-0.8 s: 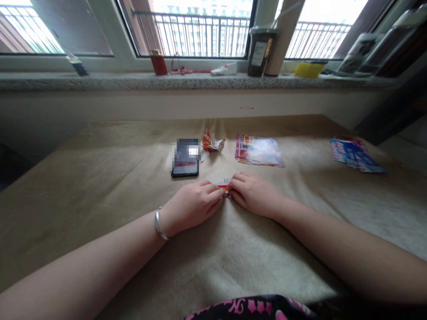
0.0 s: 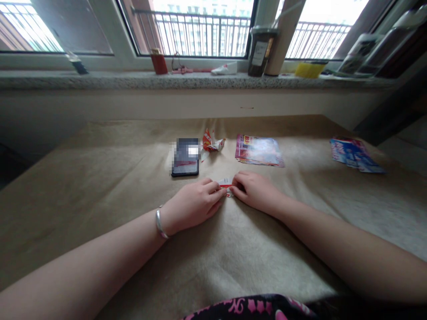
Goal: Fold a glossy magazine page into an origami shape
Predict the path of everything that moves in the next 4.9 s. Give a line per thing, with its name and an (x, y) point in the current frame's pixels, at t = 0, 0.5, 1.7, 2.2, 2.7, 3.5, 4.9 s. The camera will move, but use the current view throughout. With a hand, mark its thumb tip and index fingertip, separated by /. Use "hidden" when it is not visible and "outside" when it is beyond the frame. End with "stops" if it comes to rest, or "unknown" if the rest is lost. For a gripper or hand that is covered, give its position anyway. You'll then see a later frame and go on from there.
left hand: (223, 202)/(228, 193) (222, 202)/(225, 196) (222, 199)/(218, 200) (219, 201)/(216, 201) (217, 200)/(216, 201) (223, 208)/(225, 195) (224, 208)/(232, 193)
right hand: (232, 188)/(235, 190) (232, 188)/(235, 190) (238, 194)/(238, 197) (240, 195)/(239, 198) (242, 194)/(241, 197) (241, 196)/(241, 200) (238, 187)/(230, 183)

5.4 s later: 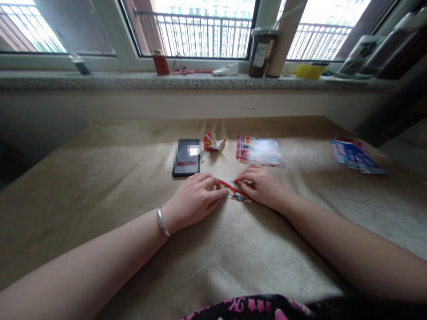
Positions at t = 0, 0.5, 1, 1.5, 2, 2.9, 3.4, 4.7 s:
left hand: (222, 199)/(231, 193) (222, 198)/(224, 193) (227, 213)/(230, 190) (218, 204)/(230, 189) (219, 194)/(228, 191) (219, 193)/(219, 195) (223, 201)/(220, 200) (223, 202)/(227, 194)
right hand: (239, 183)/(235, 185) (241, 194)/(234, 196) (236, 196)/(230, 192) (236, 197)/(229, 193) (231, 197)/(233, 197) (231, 196)/(231, 195) (229, 191)/(231, 192) (236, 190)/(236, 189)

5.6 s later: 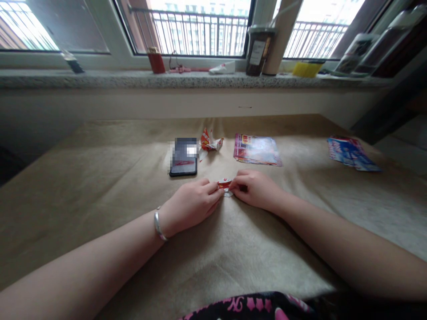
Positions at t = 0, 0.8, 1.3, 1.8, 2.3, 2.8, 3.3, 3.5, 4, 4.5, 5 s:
left hand: (220, 201)/(224, 195) (218, 201)/(224, 194) (219, 201)/(224, 196) (220, 202)/(221, 197) (218, 198)/(219, 198) (220, 202)/(226, 193) (222, 204)/(224, 197) (222, 206)/(224, 198) (219, 202)/(221, 197) (216, 199)/(215, 199) (216, 196)/(214, 197)
right hand: (234, 190)/(231, 192) (234, 193)/(234, 194) (234, 192)/(235, 195) (235, 191)/(232, 192) (236, 188)/(234, 190) (235, 189)/(235, 192) (236, 191)/(234, 194) (238, 191)/(237, 195) (240, 190)/(239, 194) (238, 190)/(235, 190) (231, 191)/(226, 182)

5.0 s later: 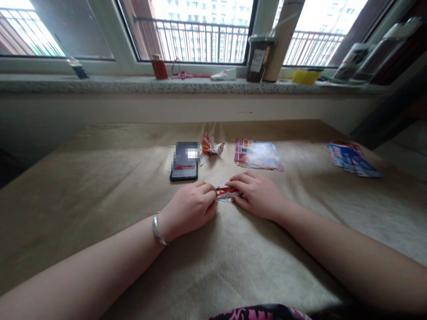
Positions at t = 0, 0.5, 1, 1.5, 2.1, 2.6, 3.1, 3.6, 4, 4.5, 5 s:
left hand: (218, 201)/(216, 202) (218, 199)/(224, 187) (215, 198)/(223, 189) (219, 199)/(224, 198) (218, 197)/(223, 199) (217, 199)/(221, 200) (219, 201)/(221, 201) (217, 202)/(219, 204) (216, 203)/(218, 205) (215, 203)/(224, 200) (215, 203)/(225, 197)
right hand: (233, 197)/(227, 187) (235, 199)/(228, 191) (230, 199)/(227, 191) (232, 193)/(232, 195) (231, 194)/(230, 197) (231, 199)/(230, 201) (230, 203)/(230, 204) (230, 202)/(230, 204) (231, 200)/(230, 204) (231, 195)/(230, 198) (232, 197)/(230, 200)

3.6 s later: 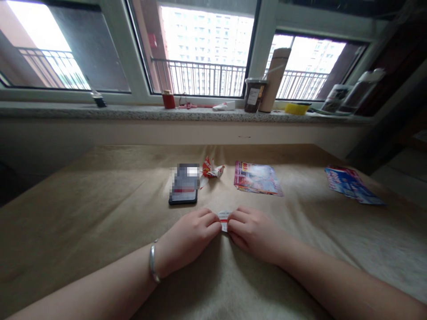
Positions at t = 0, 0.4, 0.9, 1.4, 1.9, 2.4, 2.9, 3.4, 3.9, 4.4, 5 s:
left hand: (217, 231)/(219, 232) (216, 232)/(217, 234) (215, 232)/(224, 229) (214, 232)/(225, 226) (217, 231)/(225, 228) (219, 232)/(222, 232) (220, 234)/(220, 233) (219, 232)/(215, 235) (219, 234)/(218, 234) (218, 237)/(225, 231) (218, 234)/(213, 242)
right hand: (230, 231)/(230, 234) (231, 229)/(230, 233) (231, 223)/(231, 226) (232, 226)/(230, 228) (233, 223)/(230, 225) (232, 227)/(229, 228) (232, 227)/(229, 229) (231, 228)/(230, 230) (233, 228)/(234, 231) (234, 228)/(235, 232) (238, 228)/(240, 233)

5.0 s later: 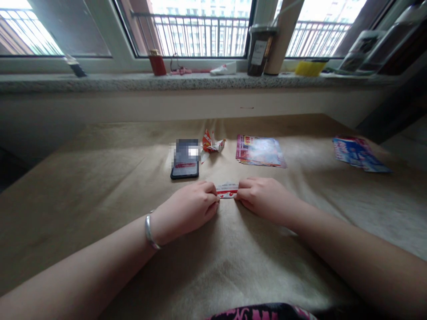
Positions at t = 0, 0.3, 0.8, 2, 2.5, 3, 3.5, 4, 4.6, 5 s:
red and white folded magazine page: (227, 191) (228, 191) (228, 191) (228, 192) (229, 192) (228, 197) (230, 202) (228, 197) (228, 194) (226, 194)
left hand: (219, 203)/(215, 210) (220, 204)/(217, 208) (219, 203)/(214, 209) (224, 206)/(231, 197) (224, 205)/(230, 199) (223, 204)/(230, 196) (225, 209)/(233, 194) (224, 207)/(234, 190) (222, 201)/(224, 200) (222, 201)/(223, 201)
right hand: (239, 197)/(241, 202) (242, 197)/(243, 202) (244, 197)/(247, 202) (235, 198)/(231, 193) (235, 194)/(233, 193) (241, 193)/(231, 193) (239, 200)/(229, 195) (236, 201)/(229, 193) (233, 199)/(230, 193) (230, 203)/(228, 201)

